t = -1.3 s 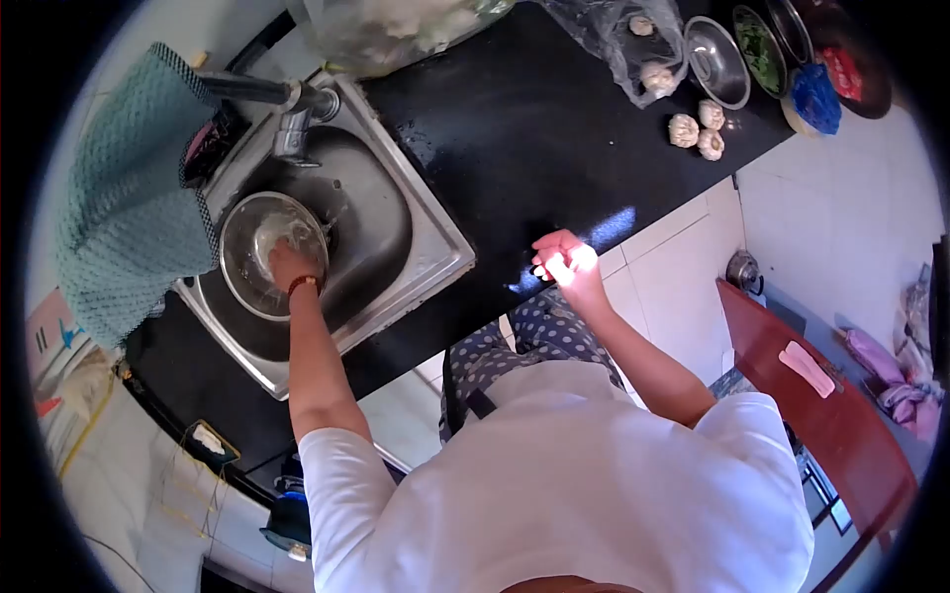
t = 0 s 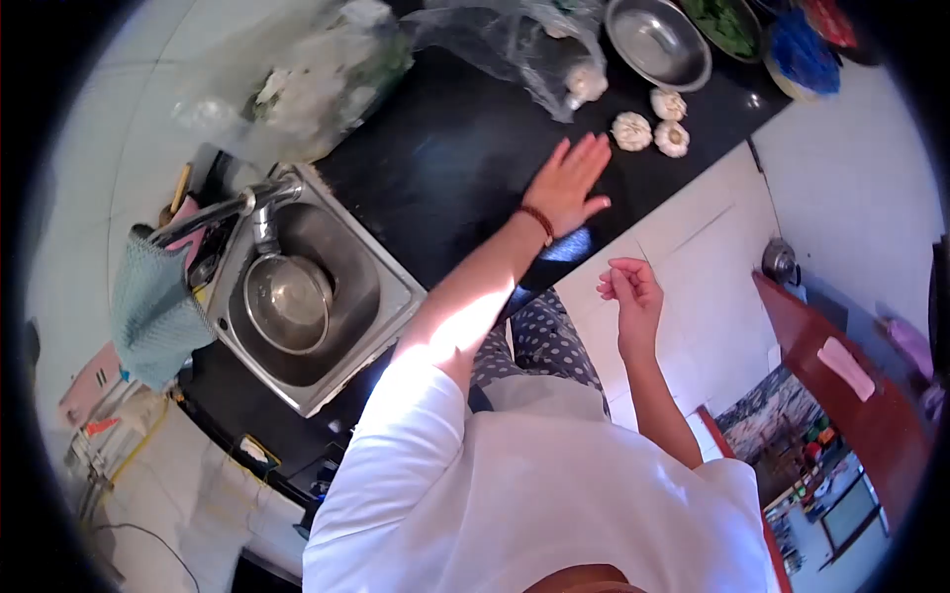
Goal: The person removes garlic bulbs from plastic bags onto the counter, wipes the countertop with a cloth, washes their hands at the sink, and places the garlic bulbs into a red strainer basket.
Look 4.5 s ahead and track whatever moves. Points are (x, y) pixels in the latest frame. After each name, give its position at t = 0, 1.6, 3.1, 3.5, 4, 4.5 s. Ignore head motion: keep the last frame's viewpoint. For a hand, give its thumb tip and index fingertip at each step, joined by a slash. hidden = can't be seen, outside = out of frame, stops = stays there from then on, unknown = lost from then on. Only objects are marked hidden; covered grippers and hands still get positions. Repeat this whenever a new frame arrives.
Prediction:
beige cloth with red print: (137, 409) (137, 409) (141, 444) (150, 428) (244, 420) (295, 411)
left hand: (603, 202)/(602, 150) (324, 274)/(323, 270) (132, 451)/(132, 447) (161, 440)/(157, 433) (263, 417)/(269, 404) (273, 386)/(291, 369)
right hand: (615, 270)/(611, 264) (403, 307)/(403, 304) (305, 390)/(305, 389) (276, 398)/(278, 394) (249, 398)/(255, 388) (306, 379)/(310, 359)

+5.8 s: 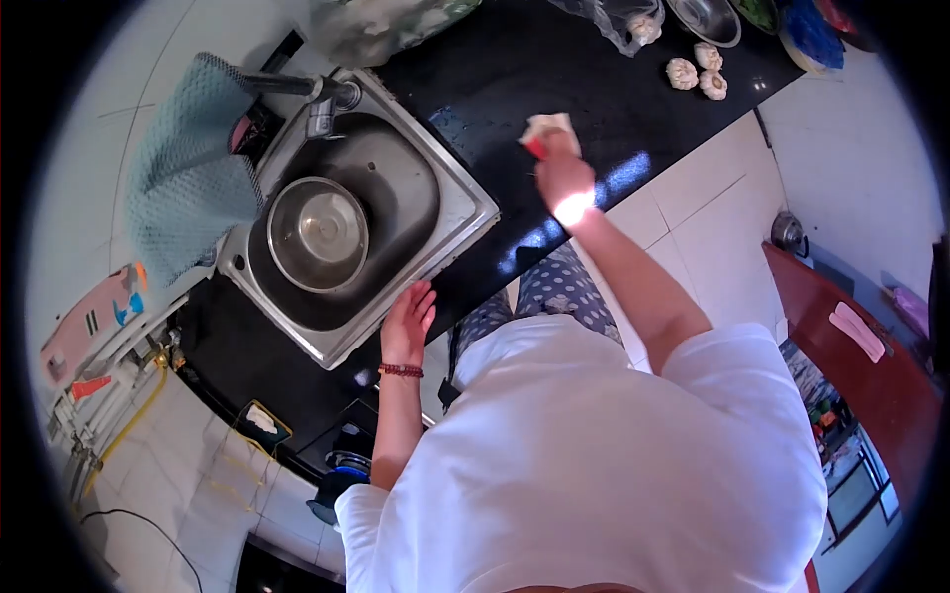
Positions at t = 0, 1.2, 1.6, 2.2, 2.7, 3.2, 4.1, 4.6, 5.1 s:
beige cloth with red print: (548, 133) (402, 113) (631, 95) (404, 71) (403, 100) (408, 105) (509, 27) (424, 105) (679, 115)
left hand: (407, 288)/(421, 281) (411, 285)/(422, 279) (407, 257)/(417, 251) (398, 275)/(408, 268) (384, 289)/(395, 282) (388, 312)/(397, 304) (379, 306)/(388, 299) (389, 309)/(396, 302) (412, 262)/(422, 257)
right hand: (546, 160)/(547, 137) (413, 133)/(405, 107) (632, 113)/(636, 78) (423, 85)/(410, 56) (422, 112)/(411, 91) (418, 126)/(408, 103) (467, 37)/(483, 28) (410, 134)/(415, 116) (661, 136)/(666, 117)

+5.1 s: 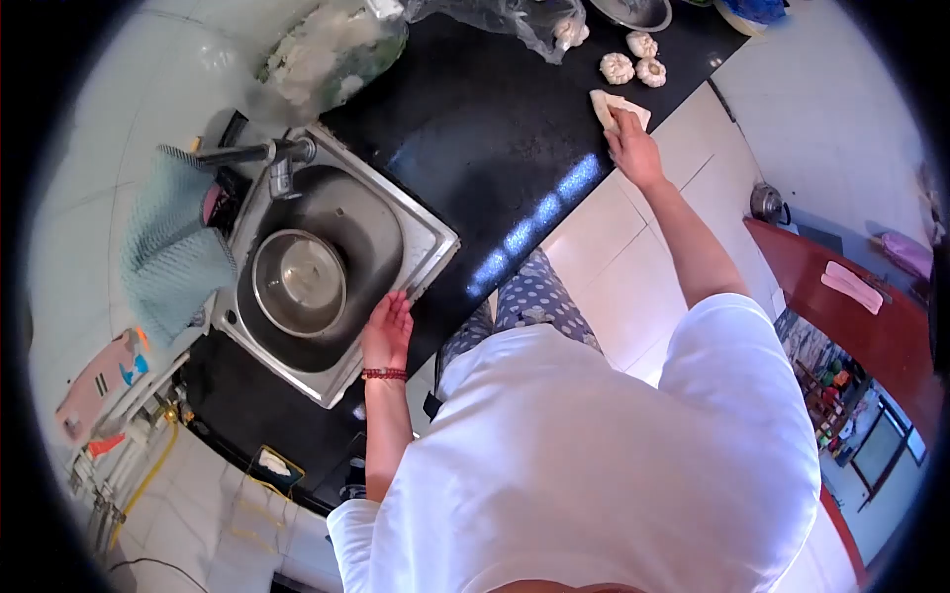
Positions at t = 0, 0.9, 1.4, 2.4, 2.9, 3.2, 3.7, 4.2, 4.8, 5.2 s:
beige cloth with red print: (617, 111) (468, 251) (380, 341) (313, 412) (260, 373) (356, 251) (485, 141) (373, 158) (523, 89) (382, 111)
left hand: (383, 299)/(392, 292) (356, 366)/(364, 357) (341, 412)/(345, 401) (374, 448)/(373, 440) (372, 449)/(373, 441) (355, 433)/(356, 423) (351, 389)/(355, 379) (358, 361)/(363, 351) (359, 337)/(366, 327) (374, 354)/(379, 344)
right hand: (602, 136)/(605, 116) (463, 287)/(455, 263) (403, 354)/(378, 363) (323, 417)/(313, 419) (273, 380)/(258, 382) (359, 299)/(346, 279) (463, 144)/(475, 124) (371, 187)/(361, 172) (506, 92)/(514, 71) (361, 125)/(354, 103)

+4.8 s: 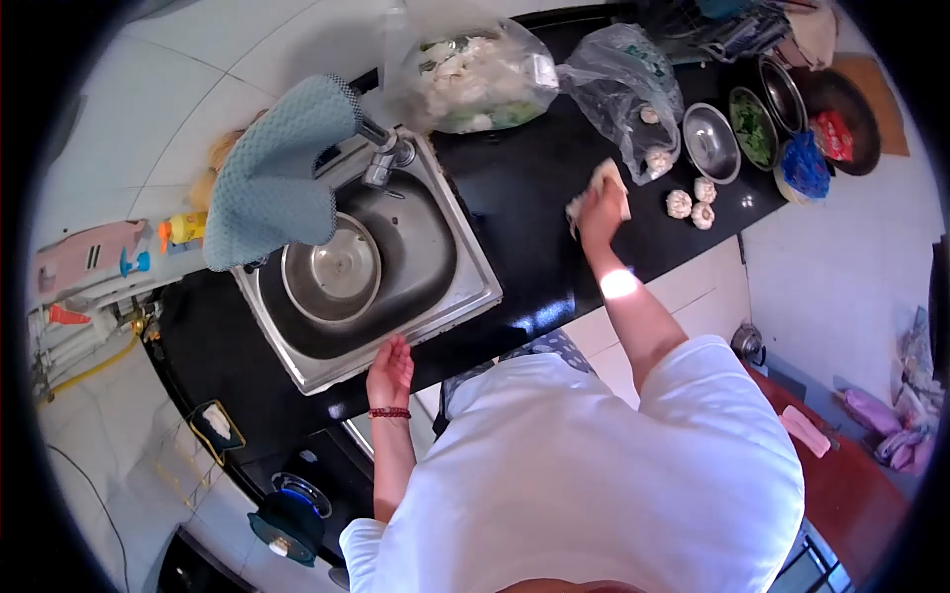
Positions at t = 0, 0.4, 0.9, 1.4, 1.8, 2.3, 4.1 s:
beige cloth with red print: (603, 193) (488, 156) (492, 223) (554, 209) stops
chrome faucet handle: (378, 172) (378, 172) (378, 172) (378, 172) (373, 196) hidden hidden
left hand: (384, 345)/(392, 338) (388, 365)/(396, 358) (363, 372)/(371, 365) (319, 331)/(338, 317) (296, 242)/(302, 237) (264, 232)/(279, 240) (293, 327)/(279, 313)
right hand: (593, 192)/(607, 178) (468, 161)/(472, 138) (487, 237)/(487, 216) (447, 240)/(439, 222) (361, 244)/(358, 232) (279, 231)/(273, 240) (353, 251)/(346, 244)

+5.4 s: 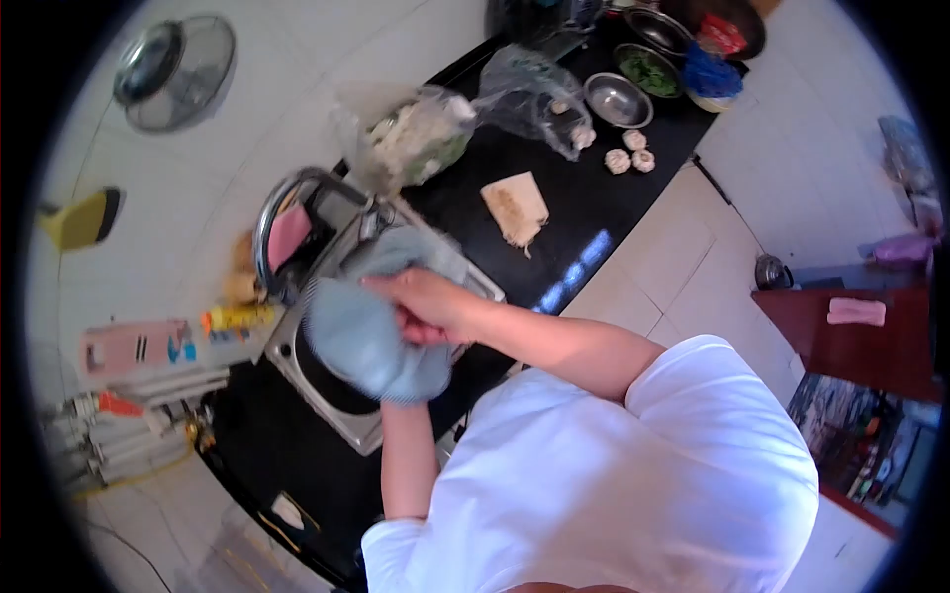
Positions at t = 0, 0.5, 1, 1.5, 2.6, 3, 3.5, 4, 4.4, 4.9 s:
blue-green textured towel: (374, 323) (398, 309) (387, 318) (391, 357) (354, 319) (266, 336) (297, 203) (313, 222) (298, 220) (298, 220)
left hand: (383, 303)/(401, 290) (366, 302)/(374, 279) (431, 318)/(430, 313) (345, 270)/(360, 263) (333, 329)/(344, 301) (218, 365)/(228, 309) (294, 186)/(266, 187) (284, 173)/(270, 211) (340, 138)/(298, 130) (655, 216)/(651, 197)
right hand: (379, 279)/(374, 304) (377, 342)/(370, 319) (386, 290)/(373, 299) (382, 311)/(357, 296) (339, 318)/(321, 282) (415, 307)/(397, 315) (594, 216)/(582, 220) (657, 261)/(645, 260) (694, 224)/(683, 224) (746, 174)/(739, 173)

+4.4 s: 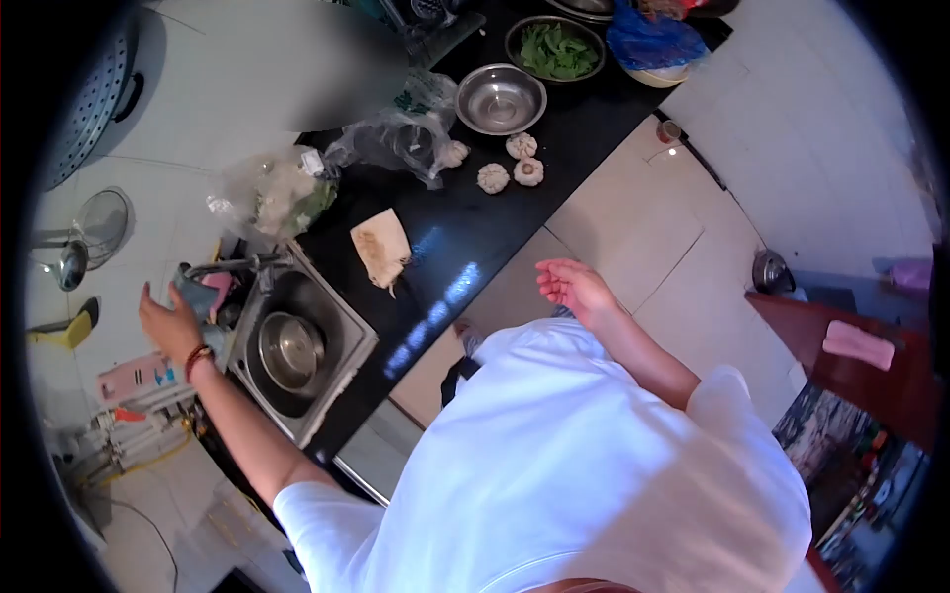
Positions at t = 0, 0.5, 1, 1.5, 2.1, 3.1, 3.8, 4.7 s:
white bowl: hidden hidden hidden hidden hidden hidden outside (524, 24)
left hand: (174, 281)/(153, 283) (506, 257)/(497, 235) (477, 171)/(468, 160) (470, 160)/(469, 167) (502, 113)/(501, 116) (519, 96)/(516, 100) outside (498, 24)/(507, 34)
right hand: (556, 266)/(544, 265) (684, 176)/(676, 174) (658, 153)/(649, 152) outside outside outside outside outside

